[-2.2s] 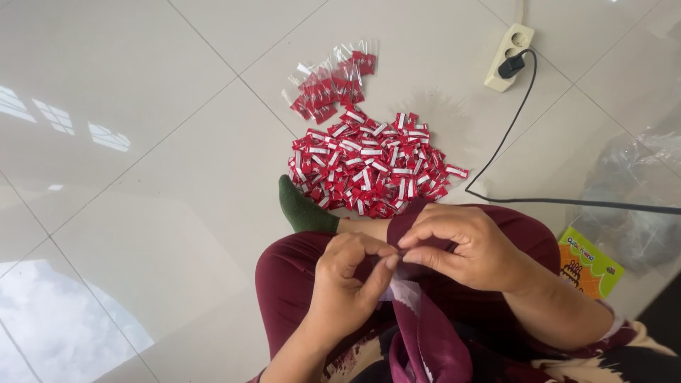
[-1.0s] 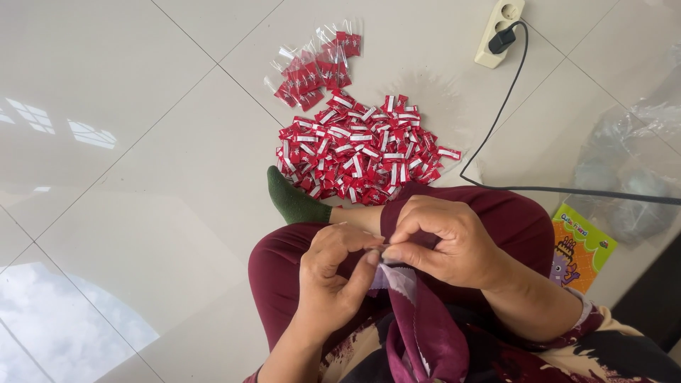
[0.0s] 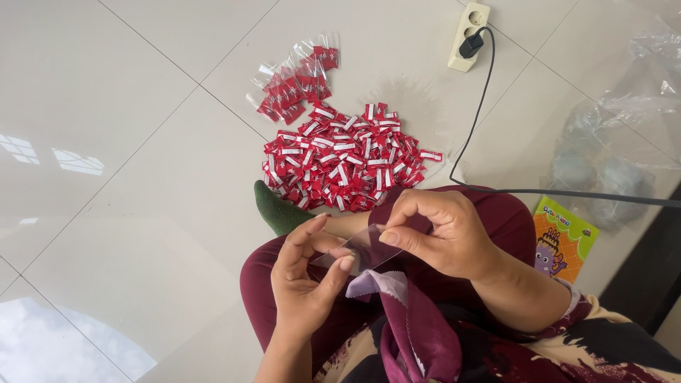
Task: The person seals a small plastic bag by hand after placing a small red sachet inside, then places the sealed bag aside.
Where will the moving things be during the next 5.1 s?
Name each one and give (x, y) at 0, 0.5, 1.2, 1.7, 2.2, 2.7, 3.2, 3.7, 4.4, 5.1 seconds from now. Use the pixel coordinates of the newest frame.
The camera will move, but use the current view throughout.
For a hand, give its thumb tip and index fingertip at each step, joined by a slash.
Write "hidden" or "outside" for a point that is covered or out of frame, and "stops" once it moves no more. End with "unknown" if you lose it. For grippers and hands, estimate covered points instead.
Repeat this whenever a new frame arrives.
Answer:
small clear plastic bag: (365, 250) (349, 221) (366, 161) (362, 186) (372, 186) (379, 182) (382, 193) (386, 187) (385, 190) (378, 196)
left hand: (349, 257)/(323, 218) (327, 236)/(325, 229) (309, 165)/(311, 142) (351, 170)/(353, 176) (368, 171)/(368, 176) (371, 166)/(370, 163) (368, 166)/(371, 170) (371, 170)/(371, 173) (371, 170)/(370, 176) (365, 170)/(362, 178)
right hand: (380, 232)/(393, 236) (389, 210)/(388, 206) (423, 126)/(415, 126) (370, 168)/(390, 170) (376, 174)/(392, 174) (380, 162)/(386, 167) (392, 164)/(390, 162) (386, 165)/(397, 173) (384, 167)/(391, 179) (376, 170)/(381, 180)

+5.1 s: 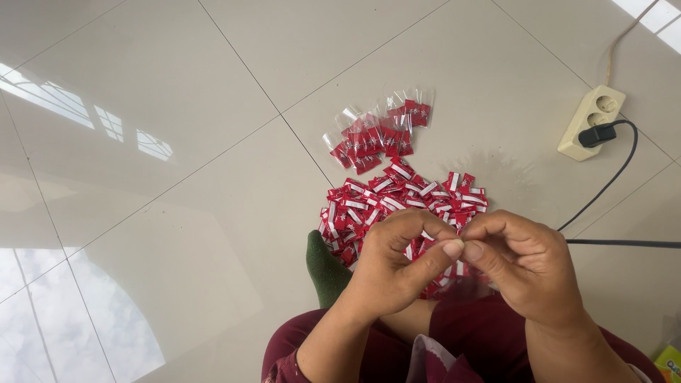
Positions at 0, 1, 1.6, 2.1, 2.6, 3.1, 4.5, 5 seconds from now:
small clear plastic bag: (464, 271) (443, 239) (456, 259) (468, 262) (466, 264) (468, 262) (473, 275) (469, 268)
left hand: (459, 244)/(453, 250) (406, 210)/(407, 215) (447, 226)/(446, 229) (456, 235)/(453, 240) (462, 243)/(458, 246) (460, 239)/(455, 245) (468, 253)/(464, 251) (456, 238)/(450, 241)
right hand: (464, 243)/(466, 253) (480, 246)/(473, 194) (468, 237)/(467, 227) (477, 241)/(479, 236) (476, 239)/(475, 239) (477, 249)/(486, 251) (480, 240)/(492, 249) (485, 237)/(480, 227)

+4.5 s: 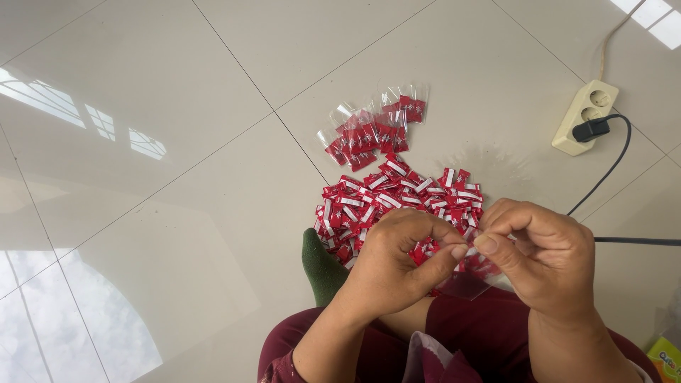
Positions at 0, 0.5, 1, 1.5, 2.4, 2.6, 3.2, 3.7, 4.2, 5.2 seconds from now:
small clear plastic bag: (468, 271) (465, 264) (459, 261) (463, 262) (463, 263) (459, 259) (461, 256) (459, 258) (461, 255) (455, 258)
left hand: (464, 250)/(459, 248) (451, 234)/(445, 238) (456, 242)/(456, 240) (452, 241)/(448, 242) (454, 241)/(451, 243) (446, 239)/(445, 241) (450, 237)/(446, 240) (449, 235)/(449, 233) (448, 238)/(444, 241) (449, 239)/(447, 244)
right hand: (475, 237)/(487, 245) (480, 233)/(475, 224) (469, 232)/(474, 235) (478, 227)/(485, 240) (469, 233)/(475, 245) (471, 234)/(476, 239) (474, 240)/(481, 240) (470, 233)/(472, 233) (474, 240)/(479, 245) (479, 237)/(490, 238)

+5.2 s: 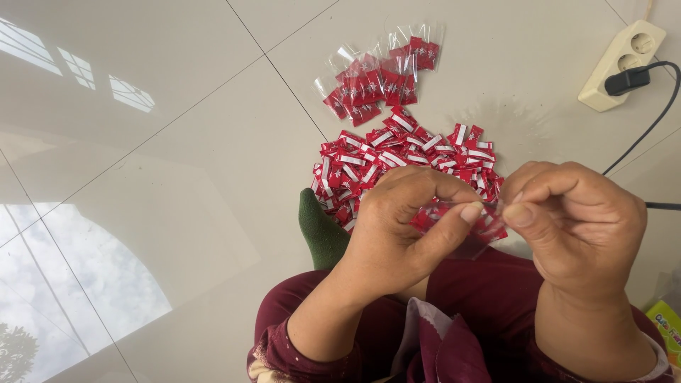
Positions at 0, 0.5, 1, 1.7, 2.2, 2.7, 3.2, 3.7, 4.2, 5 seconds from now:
small clear plastic bag: (479, 229) (479, 234) (486, 229) (477, 229) (472, 234) (470, 227) (467, 231) (468, 227) (465, 226) (476, 231)
left hand: (477, 207)/(473, 213) (472, 206)/(466, 212) (471, 210)/(467, 210) (477, 207)/(469, 209) (466, 206)/(460, 207) (465, 204)/(460, 210) (461, 200)/(461, 206) (454, 203)/(448, 209) (462, 209)/(461, 203) (469, 210)/(462, 217)
right hand: (508, 205)/(520, 206) (495, 205)/(496, 200) (494, 210)/(500, 215) (491, 201)/(495, 203) (492, 200)/(496, 203) (485, 199)/(490, 196) (494, 212)/(492, 183) (482, 208)/(486, 214) (480, 206)/(482, 208) (495, 211)/(500, 218)

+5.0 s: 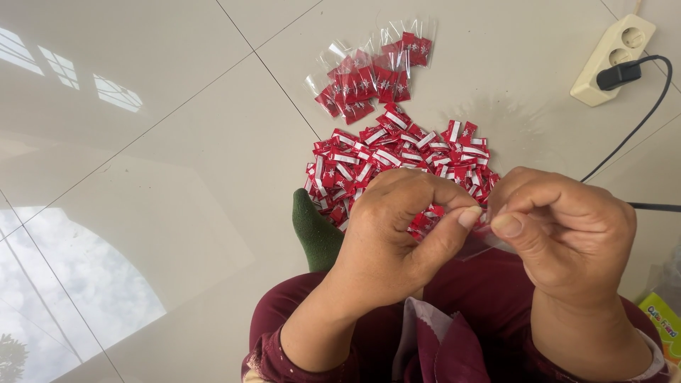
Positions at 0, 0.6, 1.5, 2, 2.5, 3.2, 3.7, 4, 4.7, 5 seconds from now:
small clear plastic bag: (481, 234) (476, 232) (480, 229) (476, 238) (481, 233) (477, 225) (444, 192) (459, 173) (463, 164) (463, 166)
left hand: (474, 213)/(468, 220) (465, 212)/(460, 215) (458, 214)/(462, 210) (466, 213)/(462, 216) (466, 211)/(460, 212) (455, 195)/(455, 197) (409, 169)/(408, 170) (412, 172)/(408, 156) (396, 163)/(394, 159) (400, 164)/(398, 160)
right hand: (499, 212)/(504, 219) (490, 207)/(493, 209) (499, 206)/(517, 208) (504, 204)/(513, 216) (504, 201)/(500, 201) (505, 191)/(508, 185) (457, 211)/(472, 206) (509, 169)/(513, 166) stops

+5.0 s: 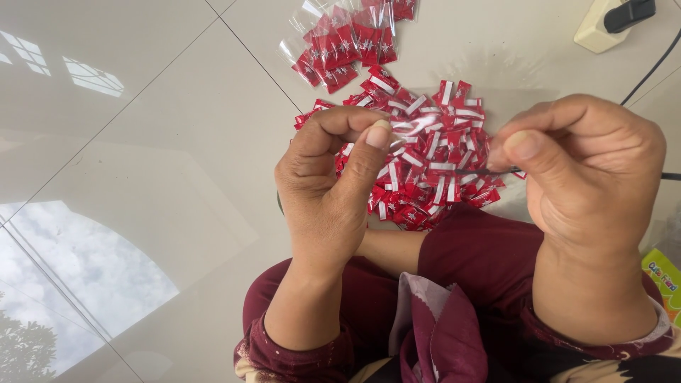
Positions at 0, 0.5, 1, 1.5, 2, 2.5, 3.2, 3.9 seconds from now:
small clear plastic bag: (452, 128) (443, 149) (461, 203) (452, 196) (452, 204) stops
left hand: (379, 131)/(377, 127) (395, 137)/(396, 132) (445, 166)/(445, 171) (441, 167)/(435, 174) (446, 170)/(440, 177) (439, 166)/(430, 171) (443, 169)/(435, 175) (444, 168)/(439, 182)
right hand: (508, 132)/(510, 127) (542, 146)/(542, 75) (466, 154)/(471, 112) (457, 157)/(465, 150) (453, 165)/(456, 157) (456, 164)/(476, 167) (451, 169)/(474, 177) (451, 178)/(467, 180)

